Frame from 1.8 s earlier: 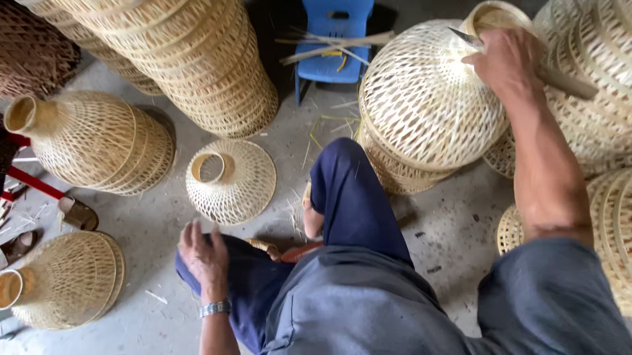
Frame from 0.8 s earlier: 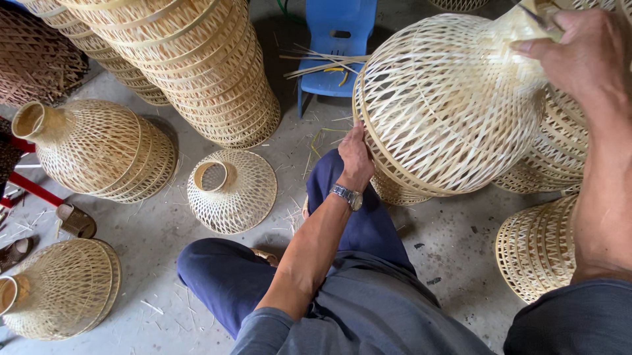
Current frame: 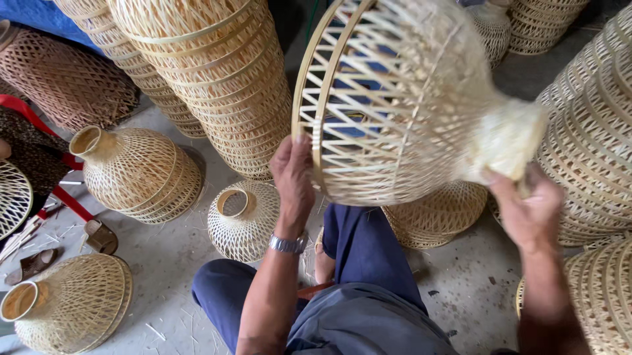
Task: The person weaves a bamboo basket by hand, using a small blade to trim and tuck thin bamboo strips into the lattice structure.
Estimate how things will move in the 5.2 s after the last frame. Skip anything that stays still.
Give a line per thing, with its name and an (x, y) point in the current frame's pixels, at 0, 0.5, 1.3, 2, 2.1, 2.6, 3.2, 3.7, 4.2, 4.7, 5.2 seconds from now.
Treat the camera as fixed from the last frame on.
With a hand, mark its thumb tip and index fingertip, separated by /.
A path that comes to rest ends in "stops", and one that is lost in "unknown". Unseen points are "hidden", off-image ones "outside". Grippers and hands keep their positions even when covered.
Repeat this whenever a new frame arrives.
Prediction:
woven bamboo basket with narrow neck: (420, 108) (349, 153) (354, 155) (339, 166) (362, 161) (467, 113) (429, 157) (375, 195) stops
open-lattice bamboo basket: (341, 104) (308, 145) (307, 149) (291, 162) (270, 155) (184, 138) (209, 142) (238, 142) (266, 146) (258, 163) (256, 182)
knife with wooden handle: (525, 185) (431, 206) (435, 214) (438, 211) (454, 208) (441, 158) (430, 110) (358, 137) (358, 120) (328, 67) (333, 77)
left hand: (299, 137)/(312, 140) (266, 185)/(273, 176) (260, 190)/(265, 186) (224, 144)/(239, 152) (197, 143)/(212, 148) (104, 164)/(136, 172) (117, 202)/(140, 198) (150, 209)/(167, 199) (182, 196)/(189, 181) (167, 235)/(211, 186) (185, 257)/(224, 190)
right hand: (487, 174)/(491, 165) (414, 190)/(419, 183) (421, 203)/(424, 196) (420, 194)/(418, 193) (445, 190)/(440, 185) (508, 114)/(515, 107) (411, 119)/(425, 121) (326, 149)/(328, 139) (329, 126)/(335, 123) (309, 86)/(332, 81) (314, 98)/(314, 94)

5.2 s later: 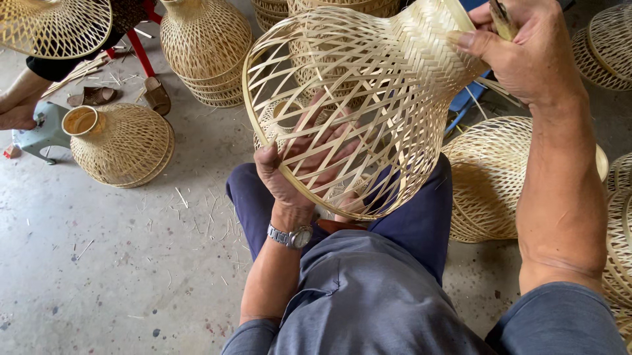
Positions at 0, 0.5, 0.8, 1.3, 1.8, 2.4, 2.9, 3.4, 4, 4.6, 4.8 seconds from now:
open-lattice bamboo basket: (360, 104) (353, 100) (349, 96) (351, 83) (356, 90) (351, 102) (346, 114) (342, 115) (352, 93) (349, 87) (351, 86)
knife with wooden handle: (503, 22) (508, 23) (517, 28) (535, 37) (515, 28) (492, 72) (480, 87) (477, 94) (483, 124) (481, 129) (482, 131)
left hand: (274, 145)/(321, 99) (265, 150)/(317, 110) (260, 154)/(312, 112) (236, 139)/(294, 95) (234, 116)/(295, 74) (239, 125)/(302, 95) (254, 147)/(306, 116) (252, 155)/(302, 122) (273, 130)/(268, 120) (286, 130)/(255, 108) (285, 134)/(256, 107)
right hand: (463, 39)/(467, 34) (468, 37)/(474, 32) (480, 40)/(484, 34) (496, 43)/(500, 44) (473, 40)/(482, 43) (453, 65)/(461, 58) (442, 80)/(451, 74) (441, 88)/(449, 84) (447, 109)/(459, 103) (441, 112)/(457, 109) (442, 113)/(456, 107)

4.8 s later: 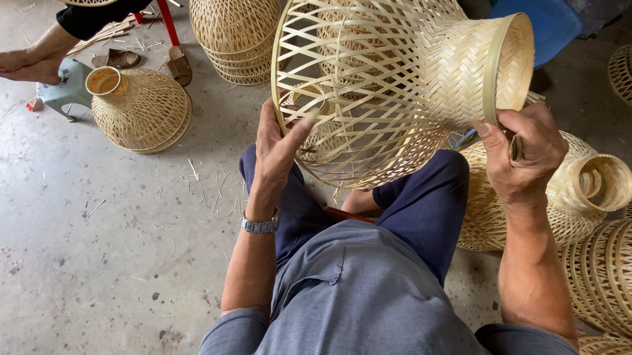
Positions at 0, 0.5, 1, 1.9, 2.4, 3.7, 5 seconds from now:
open-lattice bamboo basket: (390, 84) (387, 83) (386, 82) (387, 82) (389, 79) (397, 67) (380, 59)
knife with wooden handle: (515, 148) (506, 157) (496, 165) (488, 155) (497, 151) (511, 86) (472, 128)
left hand: (317, 122)/(290, 92) (308, 108)/(289, 98) (301, 98)/(283, 92) (275, 99)/(285, 92) (283, 105)/(286, 90) (286, 90)/(288, 73) (249, 73)/(261, 57)
right hand: (477, 124)/(492, 120) (473, 129)/(490, 126) (462, 138)/(481, 130) (454, 135)/(466, 143) (459, 135)/(474, 142) (473, 86)/(491, 102) (436, 111)/(463, 129)

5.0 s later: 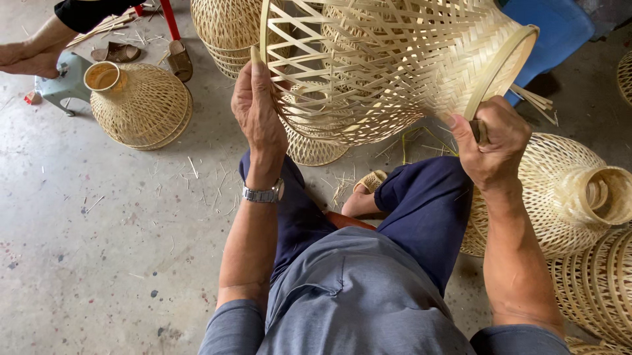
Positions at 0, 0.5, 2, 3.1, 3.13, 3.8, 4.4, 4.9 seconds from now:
open-lattice bamboo basket: (390, 59) (391, 61) (403, 56) (409, 54) (409, 53) (407, 56) (410, 55) (412, 37)
knife with wooden handle: (482, 133) (488, 144) (497, 162) (507, 161) (507, 161) (506, 167) (498, 170) (510, 161)
left hand: (255, 71)/(267, 55) (259, 71)/(264, 56) (321, 96)/(295, 77) (259, 82)/(267, 57) (258, 82)/(267, 58) (260, 92)/(260, 54) (256, 55)/(266, 38) (286, 57)/(293, 37)
right hand: (445, 114)/(472, 133) (450, 123)/(469, 130) (460, 131)/(480, 139) (467, 127)/(485, 129) (468, 127)/(485, 130) (469, 135)/(486, 143) (468, 142)/(481, 145) (495, 132)/(506, 93)

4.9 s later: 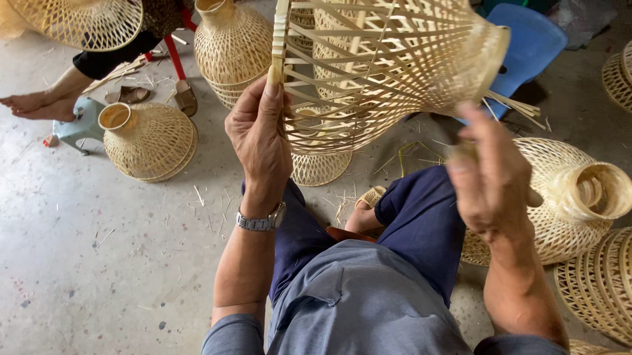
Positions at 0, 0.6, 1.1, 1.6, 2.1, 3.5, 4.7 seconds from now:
open-lattice bamboo basket: (380, 64) (370, 54) (369, 58) (374, 62) (371, 63) (355, 47) (338, 47)
knife with wooden handle: (484, 168) (383, 138) (378, 140) (429, 167) (392, 151) (409, 148) (408, 127)
left hand: (270, 90)/(275, 73) (264, 91)/(276, 85) (267, 100)/(279, 95) (273, 104)/(284, 98) (276, 100)/(284, 99) (231, 78)/(240, 71) (207, 79)/(220, 79)
right hand: (466, 142)/(473, 105) (349, 153)/(362, 92) (333, 141)/(330, 81) (346, 129)/(323, 99) (344, 139)/(335, 101) (336, 147)/(337, 78) (329, 124)/(327, 53)

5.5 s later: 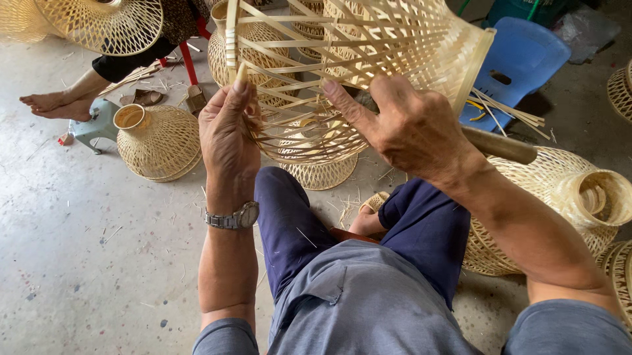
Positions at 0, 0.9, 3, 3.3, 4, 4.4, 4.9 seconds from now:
open-lattice bamboo basket: (355, 64) (361, 67) hidden hidden (334, 94) (349, 154) (352, 167)
knife with wooden handle: (449, 133) (474, 130) (516, 109) (495, 90) (492, 132) (499, 162) (494, 95)
left hand: (234, 85)/(245, 80) (247, 56)/(256, 59) unknown
right hand: (365, 102)/(322, 82) (398, 108)/(393, 74) (397, 91)/(363, 59) (401, 80)/(356, 59) (381, 128)/(361, 90) (394, 159)/(364, 141) (481, 95)/(485, 71)

